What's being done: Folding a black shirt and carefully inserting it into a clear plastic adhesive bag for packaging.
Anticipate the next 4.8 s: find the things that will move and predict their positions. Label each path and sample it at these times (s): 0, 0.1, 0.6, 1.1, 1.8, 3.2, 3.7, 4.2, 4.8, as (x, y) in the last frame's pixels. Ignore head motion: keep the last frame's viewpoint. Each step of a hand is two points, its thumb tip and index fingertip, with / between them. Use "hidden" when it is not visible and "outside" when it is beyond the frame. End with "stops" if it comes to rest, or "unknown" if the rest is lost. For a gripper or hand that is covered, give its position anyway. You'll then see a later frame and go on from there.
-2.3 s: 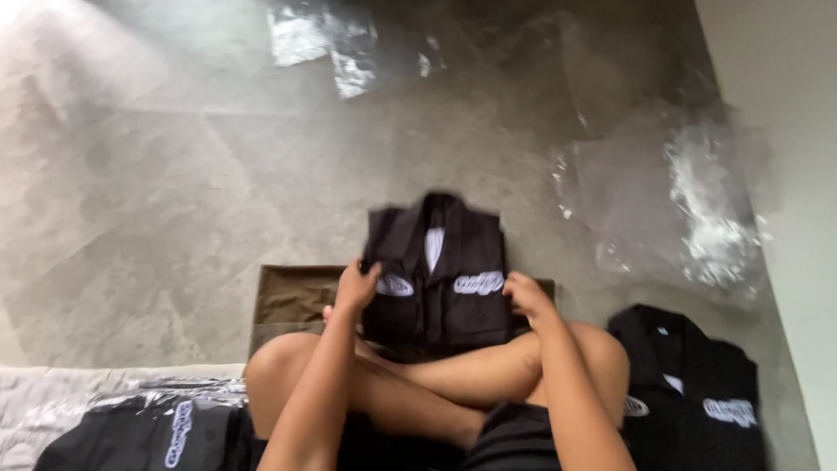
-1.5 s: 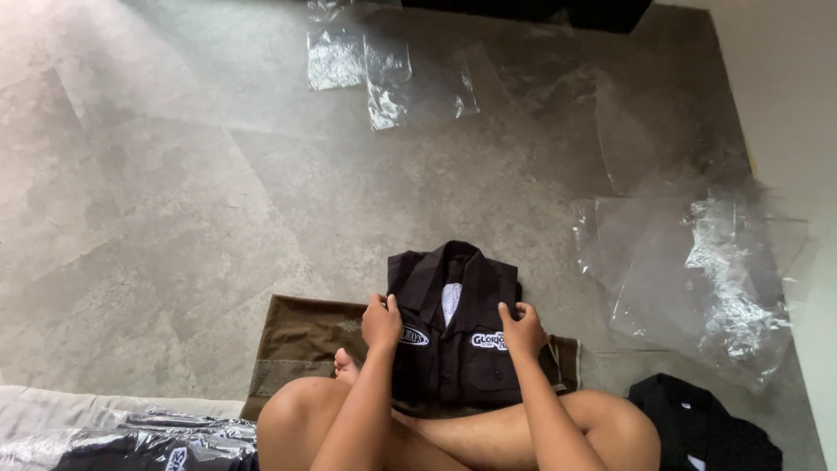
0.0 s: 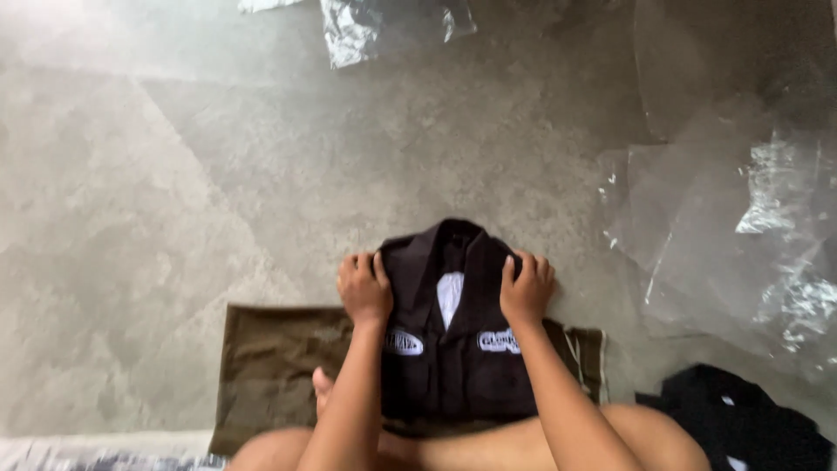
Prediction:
clear plastic adhesive bag: hidden hidden hidden (550, 228) (621, 240) hidden hidden (495, 291) (474, 335)
left hand: (379, 254)/(374, 259) (377, 254)/(373, 257) (376, 254)/(369, 251) (492, 339)/(483, 309) (495, 330)/(489, 306) (504, 336)/(499, 313) (485, 341)/(479, 311) (385, 278)/(383, 281) (366, 339)/(366, 333)
right hand: (510, 260)/(516, 257) (509, 258)/(516, 256) (487, 257)/(517, 235) (486, 254)/(515, 230) (766, 269)/(811, 269) (737, 303)/(735, 294) (662, 304)/(667, 293) (561, 322)/(561, 312) (522, 401)/(563, 367)

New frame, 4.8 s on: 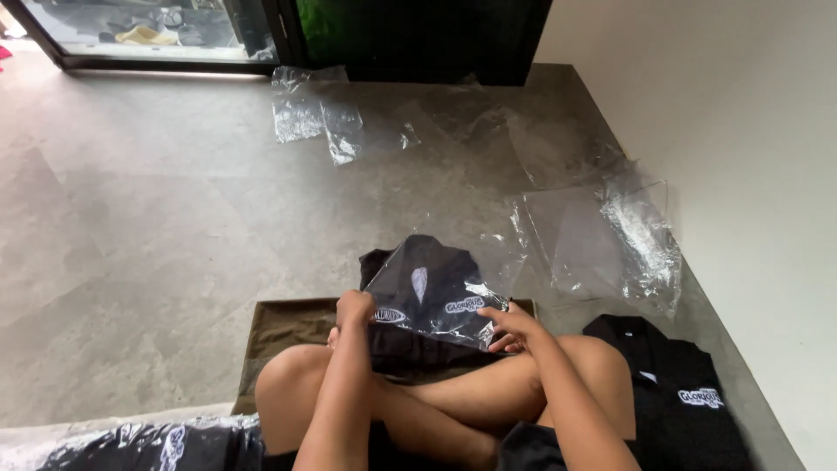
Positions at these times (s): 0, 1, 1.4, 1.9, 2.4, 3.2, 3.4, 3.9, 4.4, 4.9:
black collared shirt with white patches: (424, 307) (424, 307) (424, 307) (424, 307) (424, 307) (424, 307) (424, 307) (424, 302) (427, 298) (464, 281)
clear plastic adhesive bag: (442, 281) (461, 290) (433, 281) (429, 261) (423, 250) (424, 234) (422, 248) (396, 268) (401, 276) (393, 280)
left hand: (368, 294)/(367, 302) (388, 302)/(386, 305) (360, 320)/(355, 322) (362, 301)/(364, 304) (363, 296)/(363, 298) (361, 295)/(362, 297) (371, 278)/(356, 258) (396, 308)/(377, 288) (393, 284)/(366, 285) (383, 295)/(354, 286)
right hand: (478, 309)/(508, 305) (527, 291)/(545, 270) (481, 324)/(495, 311) (480, 304)/(495, 285) (484, 289)/(489, 295) (485, 299)/(489, 300) (471, 303)/(474, 304) (480, 307)/(488, 299) (477, 304)/(484, 303) (506, 272)/(511, 275)

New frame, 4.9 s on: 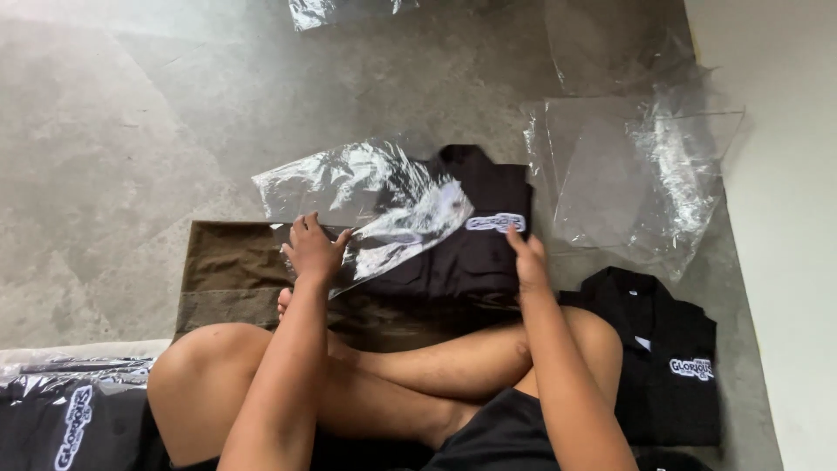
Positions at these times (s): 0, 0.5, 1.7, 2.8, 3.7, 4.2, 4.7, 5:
black collared shirt with white patches: (451, 225) (496, 213) (464, 241) (459, 238) (465, 266) (472, 268) (470, 261) (468, 262)
clear plastic adhesive bag: (362, 212) (344, 216) (313, 220) (298, 215) (305, 219) (301, 218) (295, 219) (283, 220)
left hand: (349, 232)/(313, 215) (363, 229)/(338, 214) (338, 252)/(324, 219) (352, 250)/(348, 229) (367, 261)/(354, 235) (402, 256)/(385, 235) (368, 237)/(368, 240) (354, 236)/(353, 237)
right hand: (505, 221)/(511, 222) (488, 244)/(485, 252) (434, 301)/(423, 320) (445, 213)/(433, 164) (444, 318)/(446, 254) (448, 320)/(441, 253) (450, 293)/(444, 244) (455, 303)/(439, 254)

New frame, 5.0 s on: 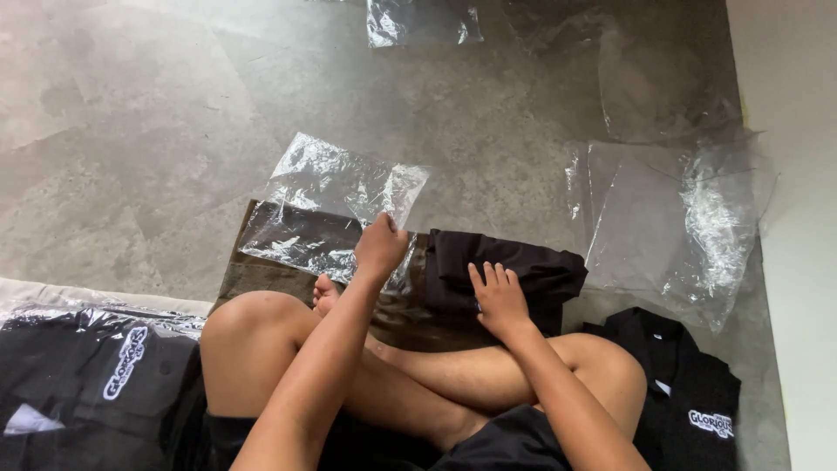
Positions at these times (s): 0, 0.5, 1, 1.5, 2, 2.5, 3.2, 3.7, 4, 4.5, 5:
black collared shirt with white patches: (501, 276) (511, 260) (505, 255) (488, 244) (477, 252) (460, 242) (467, 248) (460, 258) (473, 259) (465, 260) (465, 257)
clear plastic adhesive bag: (337, 209) (366, 213) (389, 200) (384, 185) (387, 182) (402, 186) (428, 192) (456, 210) (466, 216) (471, 235) (474, 241)
left hand: (399, 235)/(397, 236) (430, 241)/(423, 241) (445, 234)/(434, 235) (446, 237)/(432, 237) (453, 244)/(442, 243) (461, 257)/(448, 253) (420, 212)/(414, 189) (426, 226)/(424, 255) (425, 227)/(423, 251) (447, 242)/(426, 266) (447, 225)/(436, 239)
right hand: (481, 316)/(472, 266) (509, 267)/(512, 237) (505, 247)/(490, 221) (471, 237)/(470, 207) (473, 268)/(489, 228) (461, 258)/(469, 231) (479, 276)/(484, 251) (473, 272)/(479, 265) (483, 269)/(490, 260) (471, 267)/(477, 263) (468, 267)/(474, 254)

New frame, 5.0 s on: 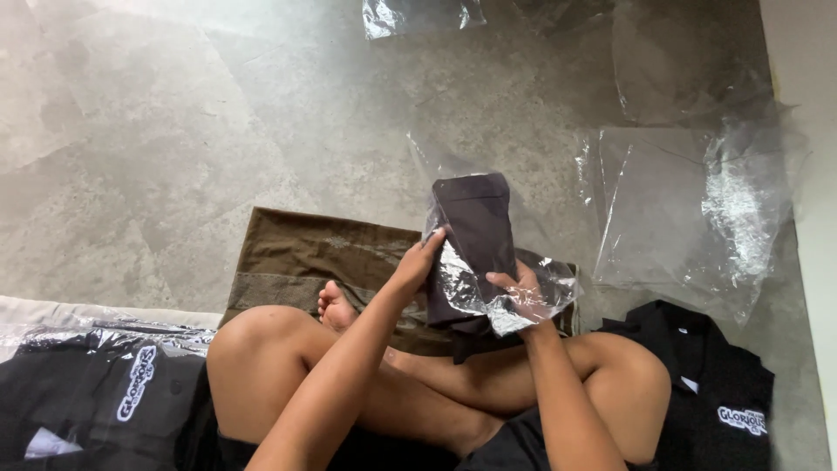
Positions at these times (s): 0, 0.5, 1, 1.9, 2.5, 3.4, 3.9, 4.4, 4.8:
black collared shirt with white patches: (475, 262) (480, 258) (470, 270) (450, 265) (448, 268) (457, 230) (466, 221) (464, 220) (462, 228)
clear plastic adhesive bag: (484, 242) (485, 247) (470, 263) (448, 259) (447, 262) (457, 228) (466, 224) (464, 224) (462, 230)
left hand: (455, 228)/(445, 241) (459, 240)/(449, 257) (415, 209)/(396, 223) (408, 239)/(369, 204) (379, 236)/(373, 243) (418, 219)/(411, 231) (421, 218)/(415, 237) (423, 240)/(410, 250) (414, 258)/(394, 278)
right hand: (479, 270)/(485, 256) (477, 270)/(487, 253) (491, 283)/(527, 245) (501, 271)/(486, 273) (520, 270)/(521, 270) (520, 253)/(519, 262) (528, 244)/(527, 256) (511, 259)/(518, 264) (512, 282)/(522, 287)

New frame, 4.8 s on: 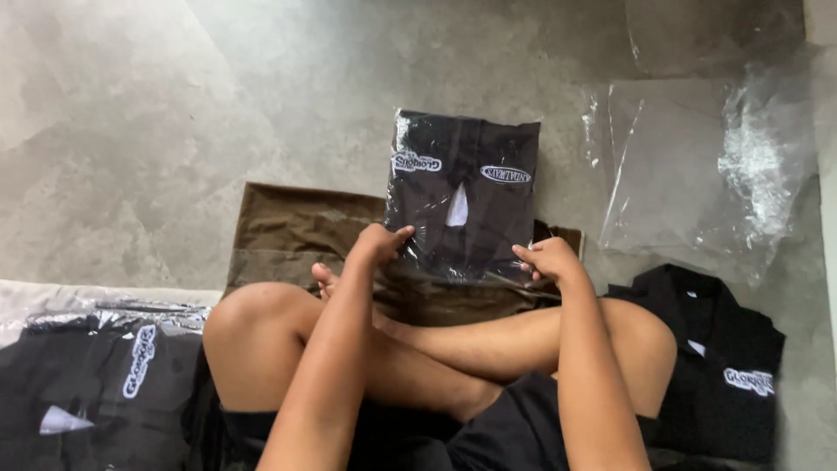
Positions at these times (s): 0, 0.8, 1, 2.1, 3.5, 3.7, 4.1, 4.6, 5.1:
black collared shirt with white patches: (463, 196) (469, 171) (464, 172) (460, 181) (488, 177) stops
clear plastic adhesive bag: (463, 199) (469, 176) (464, 179) (460, 186) (486, 183) stops
left hand: (414, 229)/(395, 250) (416, 199)/(403, 217) (409, 218)/(397, 229) (459, 242)/(469, 214) (472, 233)/(467, 223) (461, 248)/(465, 233) (465, 271)/(463, 251) (468, 270)/(464, 251) (464, 261)/(463, 256)
right hand: (516, 251)/(526, 255) (526, 219)/(529, 230) (518, 239)/(523, 248) (526, 220)/(524, 217) (500, 241)/(504, 221) (473, 263)/(477, 249) (471, 279)/(477, 256) (484, 282)/(484, 265) (487, 253)/(489, 254)

